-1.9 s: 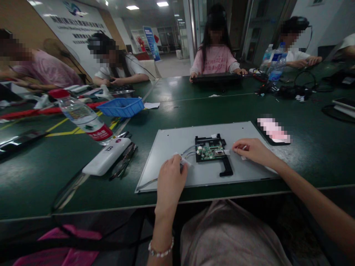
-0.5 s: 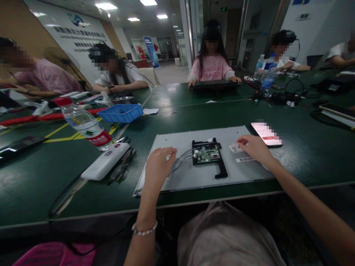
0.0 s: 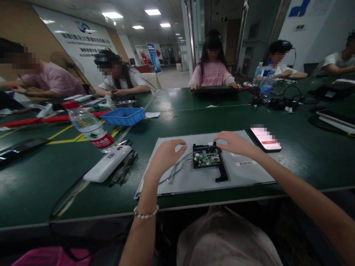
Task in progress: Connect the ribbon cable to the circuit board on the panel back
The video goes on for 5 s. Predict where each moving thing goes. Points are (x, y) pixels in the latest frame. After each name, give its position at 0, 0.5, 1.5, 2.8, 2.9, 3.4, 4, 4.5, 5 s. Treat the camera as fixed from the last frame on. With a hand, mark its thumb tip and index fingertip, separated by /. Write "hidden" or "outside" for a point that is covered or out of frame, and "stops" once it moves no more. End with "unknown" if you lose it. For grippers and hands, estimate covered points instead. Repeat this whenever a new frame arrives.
small white tape piece: (214, 143) (216, 143) (220, 142) (206, 143) (205, 143) (210, 144) stops
small white tape piece: (234, 154) (234, 154) (234, 154) (234, 154) (234, 154) (234, 154) (233, 152) (228, 152) (224, 159)
left hand: (186, 147)/(187, 146) (196, 145)/(198, 145) (197, 146)/(195, 148) unknown
right hand: (219, 145)/(214, 142) (213, 140)/(210, 141) (224, 138)/(221, 140) (212, 145)/(209, 147) (211, 146)/(209, 147) (221, 141)/(218, 141) (237, 152)/(232, 150) (229, 154)/(228, 153) (224, 157)/(225, 157)

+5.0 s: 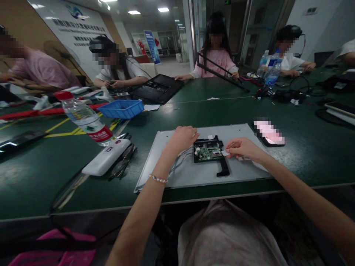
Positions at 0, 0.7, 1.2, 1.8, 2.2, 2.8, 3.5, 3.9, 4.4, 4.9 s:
long white tape strip: hidden (172, 149) (172, 150) (172, 150) (177, 147) (174, 158) (177, 161) (177, 161) (179, 164) (171, 155)
left hand: (200, 135)/(197, 136) (223, 155)/(225, 157) (202, 135)/(203, 134) (168, 145)/(170, 142) (171, 139)/(172, 141) (172, 157)/(173, 151) (180, 163)/(175, 152) (179, 163)/(175, 151) (182, 170)/(184, 160) (173, 161)/(175, 160)
right hand: (226, 151)/(226, 151) (227, 153)/(225, 153) (229, 151)/(228, 151) (230, 151)/(228, 153) (232, 146)/(230, 147) (183, 186)/(176, 172) (183, 189)/(179, 173) (185, 187)/(179, 176) (191, 181)/(183, 179) (195, 178)/(186, 179)

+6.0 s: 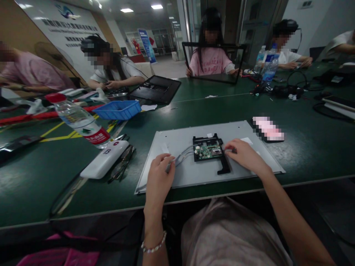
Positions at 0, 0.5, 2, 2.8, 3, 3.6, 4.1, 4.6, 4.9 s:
small white tape piece: (210, 135) (210, 135) (223, 132) (223, 131) (223, 131) (220, 133) (222, 133) (207, 133) (203, 135)
small white tape piece: (227, 151) (239, 146) stops
left hand: (174, 162)/(177, 159) (177, 164)/(179, 158) (178, 166)/(182, 159) (202, 161)/(199, 147) (209, 163)/(203, 148) (206, 164)/(203, 150) stops
right hand: (228, 152)/(224, 150) (242, 144)/(238, 140) (232, 134)/(226, 132) (230, 137)/(225, 132) (228, 137)/(223, 133) (220, 133)/(218, 132) (226, 133)/(224, 135) (206, 133)/(205, 134) (199, 137)/(200, 139)

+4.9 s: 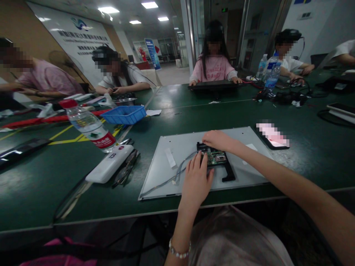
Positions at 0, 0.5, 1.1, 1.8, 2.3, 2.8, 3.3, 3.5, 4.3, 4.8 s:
small white tape piece: (241, 151) (240, 150) (239, 148) (237, 153) (231, 156) (229, 158) (230, 157) (230, 157) (228, 156) (228, 155)
left hand: (211, 170)/(208, 155) (211, 170)/(207, 155) (211, 170)/(207, 154) (211, 169)/(208, 155) (211, 170)/(208, 155) (231, 169)/(229, 155) (236, 171)/(232, 159) stops
right hand: (204, 142)/(205, 144) (207, 143)/(204, 141) (240, 151)/(237, 147) (238, 154)/(235, 152) (234, 155)/(230, 155) (232, 156)/(229, 156) stops

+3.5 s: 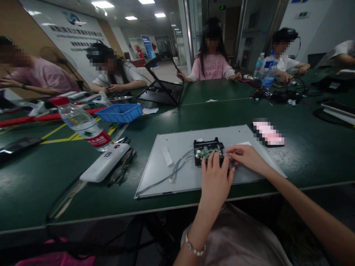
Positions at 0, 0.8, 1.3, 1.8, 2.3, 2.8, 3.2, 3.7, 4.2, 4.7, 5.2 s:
long white tape strip: (167, 156) (167, 156) (167, 156) (167, 156) (167, 156) (167, 156) (167, 156) (167, 156) (167, 155) (177, 163) (175, 165)
left hand: (232, 169)/(229, 156) (229, 169)/(228, 158) (229, 169)/(228, 156) (231, 170)/(228, 155) (231, 170)/(229, 159) (230, 170)/(228, 158) (227, 170)/(226, 154) (175, 170)/(174, 163) (167, 163)/(171, 160) (184, 175)/(186, 169) (172, 168)/(173, 154)
right hand: (230, 154)/(226, 154) (228, 156)/(225, 157) (227, 154)/(224, 155) (231, 153)/(228, 154) (229, 155)/(225, 155) (231, 159)/(224, 158) (236, 159)/(229, 155) (235, 161)/(229, 158) (235, 161)/(229, 158) (228, 166)/(220, 163) (185, 179)/(179, 177)

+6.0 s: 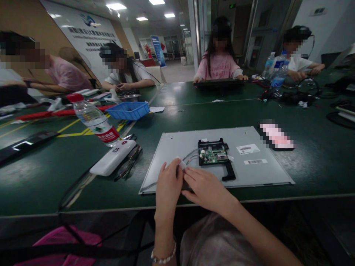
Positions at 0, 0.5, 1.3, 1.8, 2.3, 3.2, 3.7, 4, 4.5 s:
long white tape strip: (183, 165) (184, 166) (182, 159) (179, 149) stops
small white tape piece: (204, 140) (204, 140) (204, 140) (204, 140) (204, 140) (204, 140) (214, 133) (239, 142) (237, 148)
small white tape piece: (231, 158) (231, 158) (231, 156) (243, 150) hidden hidden (242, 151) stops
left hand: (180, 168)/(184, 161) (182, 166)/(181, 157) (184, 171)/(188, 171) (181, 159)/(183, 158) (213, 164)/(209, 151) (212, 167)/(210, 153) unknown
right hand: (184, 193)/(181, 177) (187, 208)/(186, 184) (235, 157)/(230, 157) (252, 155)/(243, 150) (242, 163)/(239, 152) (213, 144)/(207, 139) (214, 134)/(211, 135) (243, 141)/(237, 141) (249, 159)/(243, 145)

